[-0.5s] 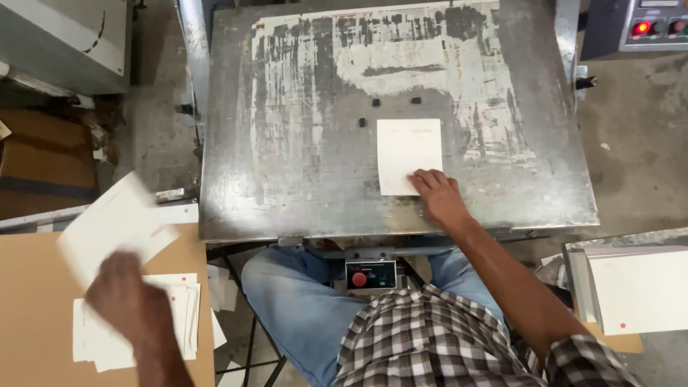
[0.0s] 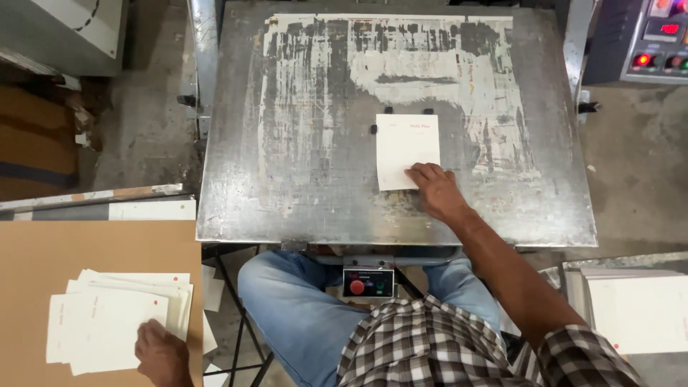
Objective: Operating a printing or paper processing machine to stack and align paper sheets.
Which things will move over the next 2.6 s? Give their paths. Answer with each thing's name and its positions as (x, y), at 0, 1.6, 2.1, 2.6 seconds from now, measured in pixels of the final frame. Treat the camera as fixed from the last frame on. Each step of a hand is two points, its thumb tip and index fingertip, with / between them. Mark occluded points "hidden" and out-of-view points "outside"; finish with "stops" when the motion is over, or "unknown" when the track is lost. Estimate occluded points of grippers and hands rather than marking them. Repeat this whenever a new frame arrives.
right hand: (425, 190)/(410, 171) (541, 269)/(568, 247) (597, 329)/(630, 310) (594, 333)/(619, 307)

